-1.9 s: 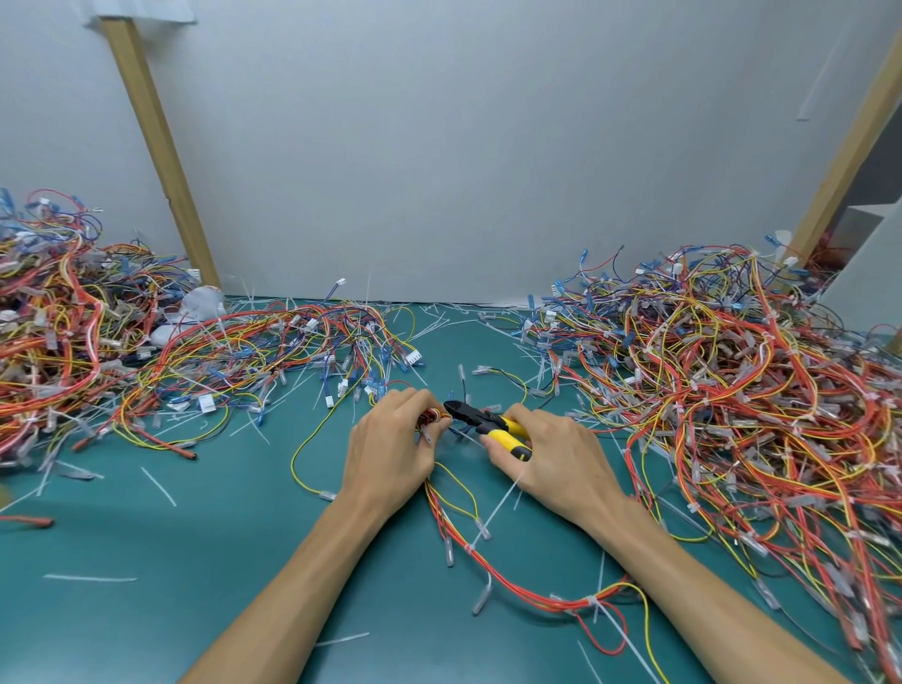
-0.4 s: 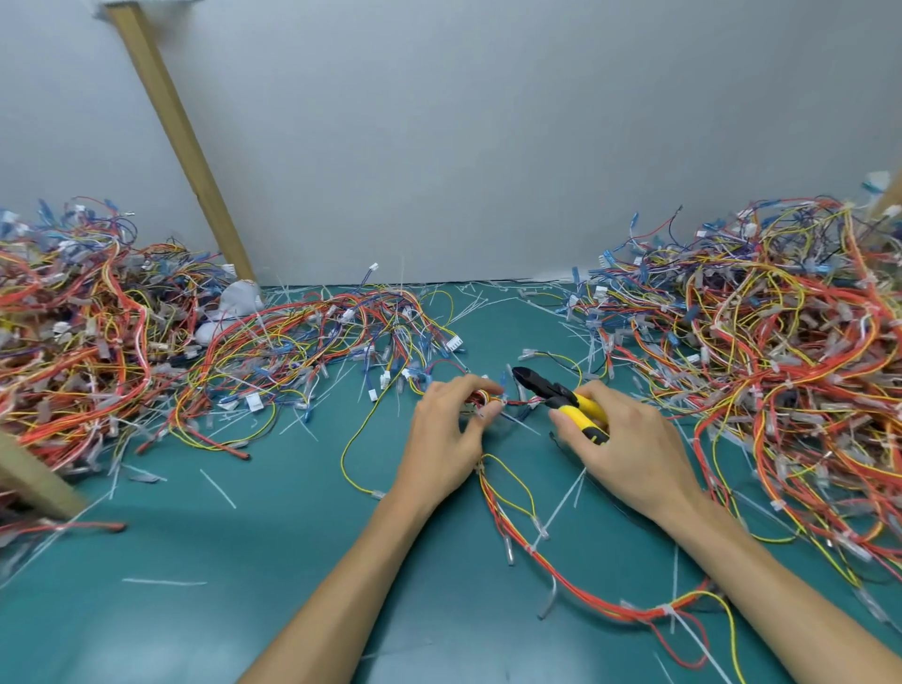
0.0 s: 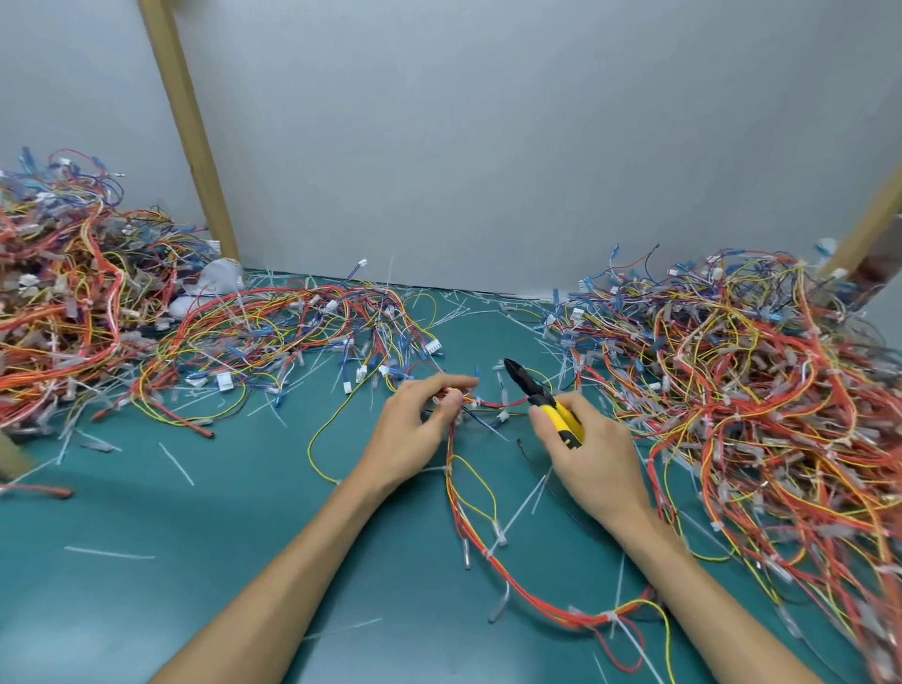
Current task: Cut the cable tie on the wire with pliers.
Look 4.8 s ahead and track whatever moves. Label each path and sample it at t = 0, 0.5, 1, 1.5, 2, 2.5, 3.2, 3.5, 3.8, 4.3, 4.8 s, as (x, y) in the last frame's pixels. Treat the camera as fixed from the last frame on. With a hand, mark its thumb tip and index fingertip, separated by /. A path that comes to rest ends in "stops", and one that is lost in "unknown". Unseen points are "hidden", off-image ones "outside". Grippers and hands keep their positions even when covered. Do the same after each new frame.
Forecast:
yellow-handled cutting pliers: (548, 406) (568, 396) (569, 393) (570, 390) (539, 390) (540, 403) (507, 433) (483, 472) (522, 424) (570, 390) (563, 394)
red and yellow wire harness: (462, 516) (457, 517) (446, 508) (440, 501) (501, 478) (554, 487) (544, 512) (542, 510) (548, 503) (556, 477) (548, 476)
left hand: (456, 391)/(478, 380) (431, 376)/(467, 370) (378, 374)/(387, 408) (461, 422)/(430, 411) (497, 340)/(465, 364) (457, 401)/(469, 399) (463, 416)/(457, 425) (471, 418)/(433, 414) (483, 404)/(480, 431) (456, 374)/(426, 316) (496, 437)/(487, 391)
right hand: (533, 412)/(547, 423) (556, 395)/(560, 421) (560, 393)/(559, 416) (565, 392)/(558, 412) (492, 429)/(509, 417) (528, 433)/(535, 415) (536, 444)/(520, 415) (527, 453)/(497, 427) (552, 446)/(534, 409) (547, 409)/(560, 397) (541, 412)/(549, 405)

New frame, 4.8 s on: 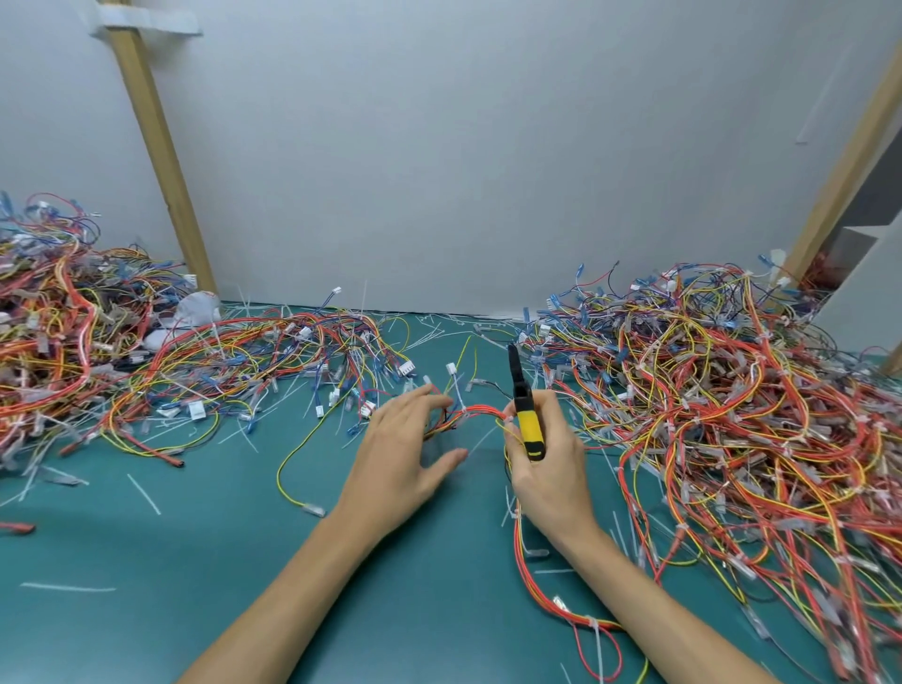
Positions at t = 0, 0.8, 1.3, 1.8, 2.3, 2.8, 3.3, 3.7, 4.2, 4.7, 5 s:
yellow-handled cutting pliers: (524, 405) (512, 406) (509, 414) (514, 422) (486, 451) (480, 450) (480, 452) (479, 444) (481, 445) (489, 452) (498, 463)
red and yellow wire harness: (514, 487) (519, 492) (508, 495) (500, 495) (503, 510) (505, 513) (508, 520) (504, 513) (486, 511) (481, 506) (492, 505)
left hand: (463, 451)/(454, 406) (454, 437)/(444, 455) (433, 432)/(421, 437) (430, 435)/(419, 446) (422, 435)/(410, 443) (420, 438)/(407, 444) (420, 436)/(409, 443) (421, 429)/(413, 431) (411, 417)/(413, 434) (421, 414)/(426, 422) (425, 416)/(430, 427)
right hand: (504, 423)/(511, 416) (500, 433)/(505, 417) (489, 437)/(511, 419) (495, 436)/(512, 424) (480, 471)/(487, 428) (477, 473)/(486, 435) (473, 470)/(485, 440) (474, 455)/(481, 449) (483, 444)/(472, 443) (482, 433)/(489, 485) (490, 433)/(488, 484)

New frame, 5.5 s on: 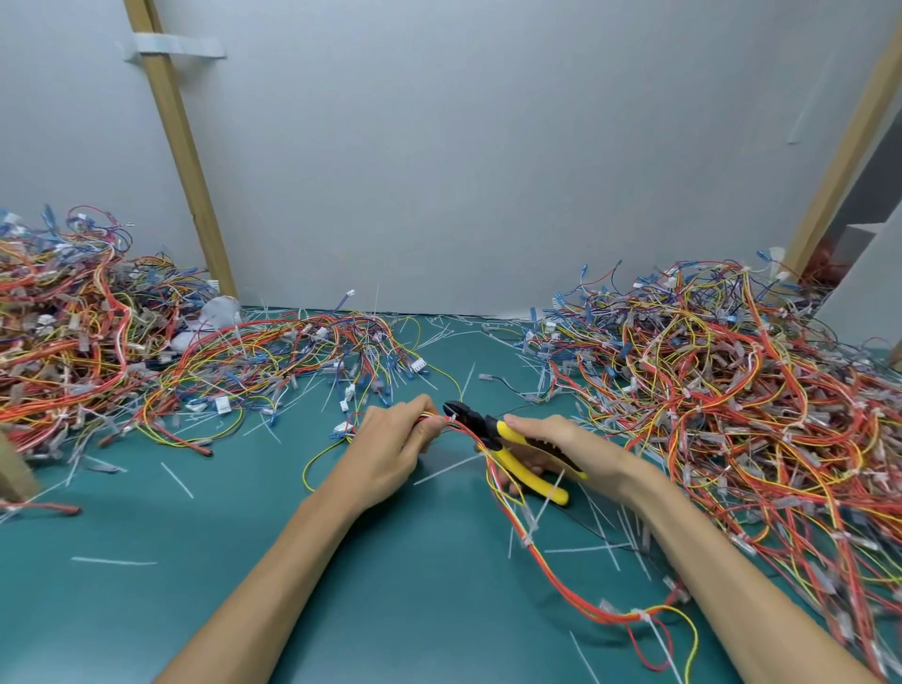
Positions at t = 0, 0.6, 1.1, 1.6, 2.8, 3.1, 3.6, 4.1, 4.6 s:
yellow-handled cutting pliers: (510, 448) (508, 447) (510, 455) (506, 455) (490, 439) (488, 440) (489, 439) (493, 443) (483, 446)
left hand: (441, 416)/(432, 438) (434, 413)/(430, 432) (437, 417)/(431, 447) (436, 415)/(428, 445) (434, 433)/(436, 432) (434, 435)/(436, 435) (432, 434)/(436, 434) (455, 430)/(452, 425) (434, 421)/(437, 420)
right hand: (501, 419)/(495, 471) (495, 430)/(502, 476) (501, 439)/(505, 483) (495, 431)/(507, 485) (491, 459)/(489, 416) (492, 460)/(490, 424) (488, 461)/(490, 424) (490, 461)/(489, 423) (484, 465)/(484, 426)

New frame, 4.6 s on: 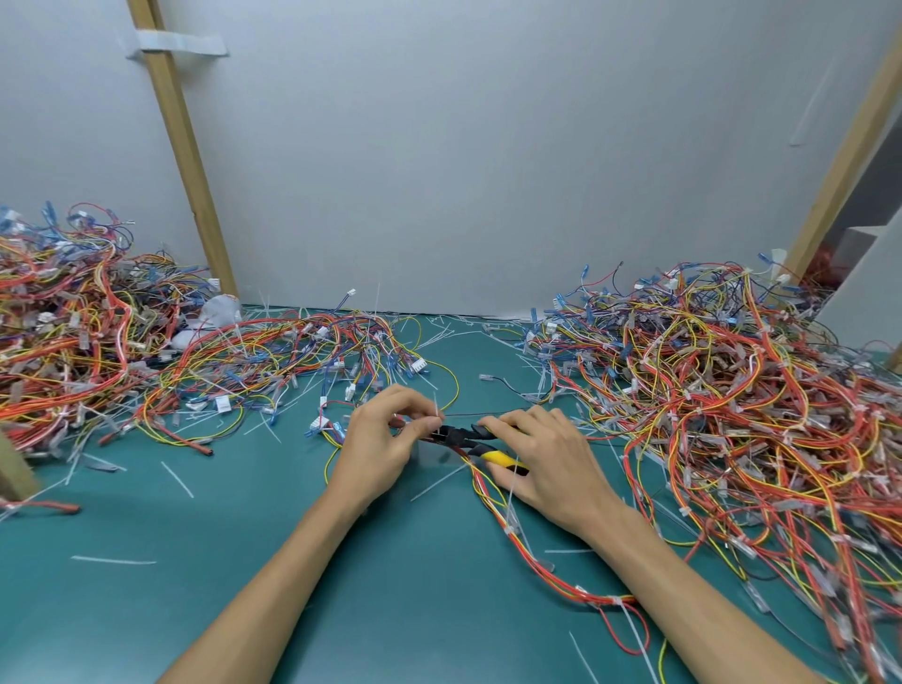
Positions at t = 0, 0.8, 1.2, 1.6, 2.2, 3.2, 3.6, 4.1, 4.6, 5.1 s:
left hand: (434, 421)/(438, 421) (429, 441)/(429, 440) (427, 442)/(429, 441) (430, 433)/(433, 431) (425, 446)/(429, 440) (433, 424)/(431, 435) (442, 427)/(438, 437) stops
right hand: (485, 466)/(485, 426) (479, 466)/(478, 419) (480, 465)/(479, 426) (486, 448)/(476, 417) (475, 458)/(484, 441) (475, 440)/(500, 443) (485, 444)/(513, 449) (479, 443)/(510, 447) stops

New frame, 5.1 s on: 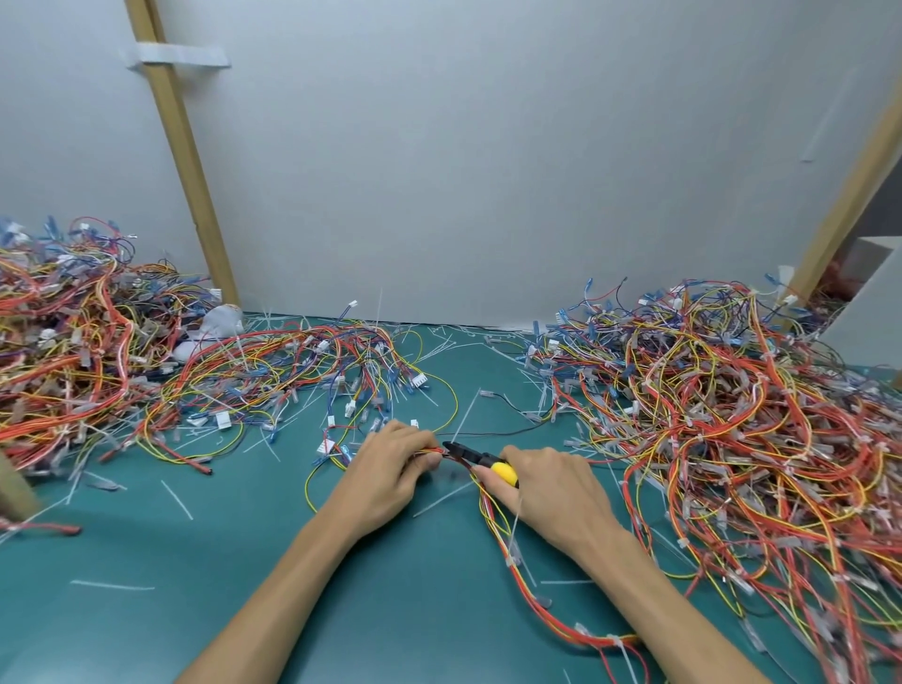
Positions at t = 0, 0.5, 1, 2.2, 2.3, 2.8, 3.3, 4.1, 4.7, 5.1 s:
yellow-handled cutting pliers: (489, 464) (485, 466) (480, 468) (488, 455) (492, 456) (523, 431) (539, 446) (552, 446) (541, 455) (542, 457)
red and yellow wire harness: (493, 523) (490, 527) (489, 532) (493, 521) (492, 522) (492, 521) (497, 522) (497, 503) (506, 486) (524, 483)
left hand: (437, 452)/(437, 466) (434, 451)/(429, 461) (429, 451)/(426, 460) (433, 445)/(426, 455) (433, 446)/(427, 453) (432, 449)/(428, 456) (433, 449)/(428, 456) (423, 435)/(427, 433) (423, 429)/(425, 432) (446, 446)/(454, 422)
right hand: (474, 466)/(508, 470) (471, 474)/(488, 457) (465, 474)/(490, 471) (471, 461)/(503, 471) (475, 460)/(507, 474) (511, 431)/(531, 468) (532, 416)/(522, 457) (556, 405)/(525, 442) (521, 458)/(496, 450) (512, 473)/(506, 449)

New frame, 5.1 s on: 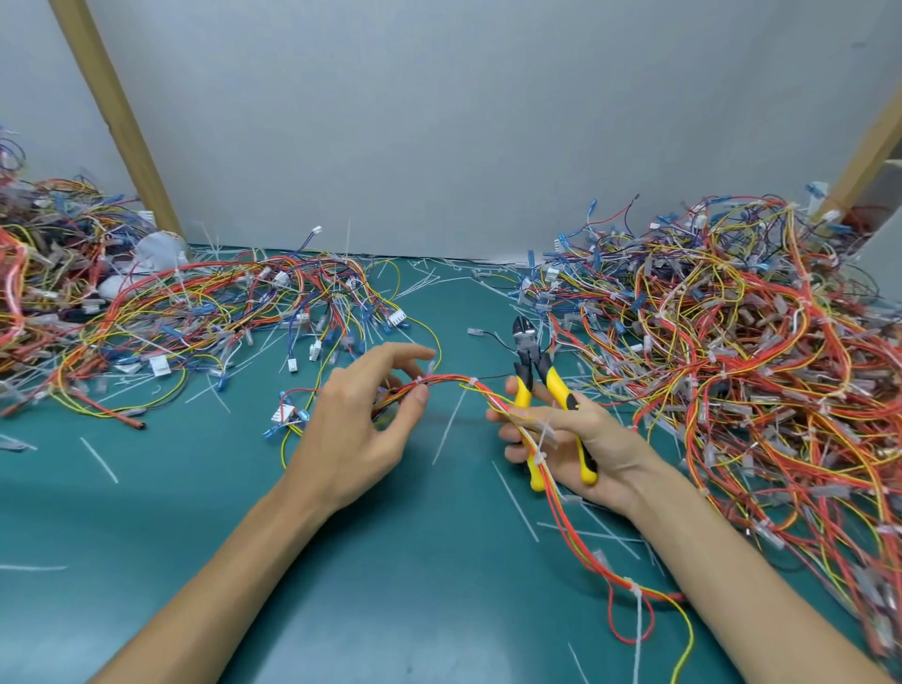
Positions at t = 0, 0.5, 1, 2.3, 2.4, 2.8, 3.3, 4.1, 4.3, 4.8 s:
yellow-handled cutting pliers: (544, 399) (544, 410) (618, 320) (532, 376) stops
red and yellow wire harness: (521, 430) (536, 426) (514, 405) (500, 392) stops
left hand: (427, 389)/(437, 360) (440, 396)/(443, 409) (417, 390)/(404, 415) (446, 405)/(442, 405) (447, 405)/(438, 410) (455, 408)/(427, 424) (434, 399)/(420, 412) (443, 396)/(433, 418) (445, 395)/(441, 411) (442, 401)/(430, 408)
right hand: (507, 419)/(499, 391) (513, 422)/(500, 402) (581, 330)/(578, 325) (502, 395)/(524, 390) (503, 393)/(528, 387) stops

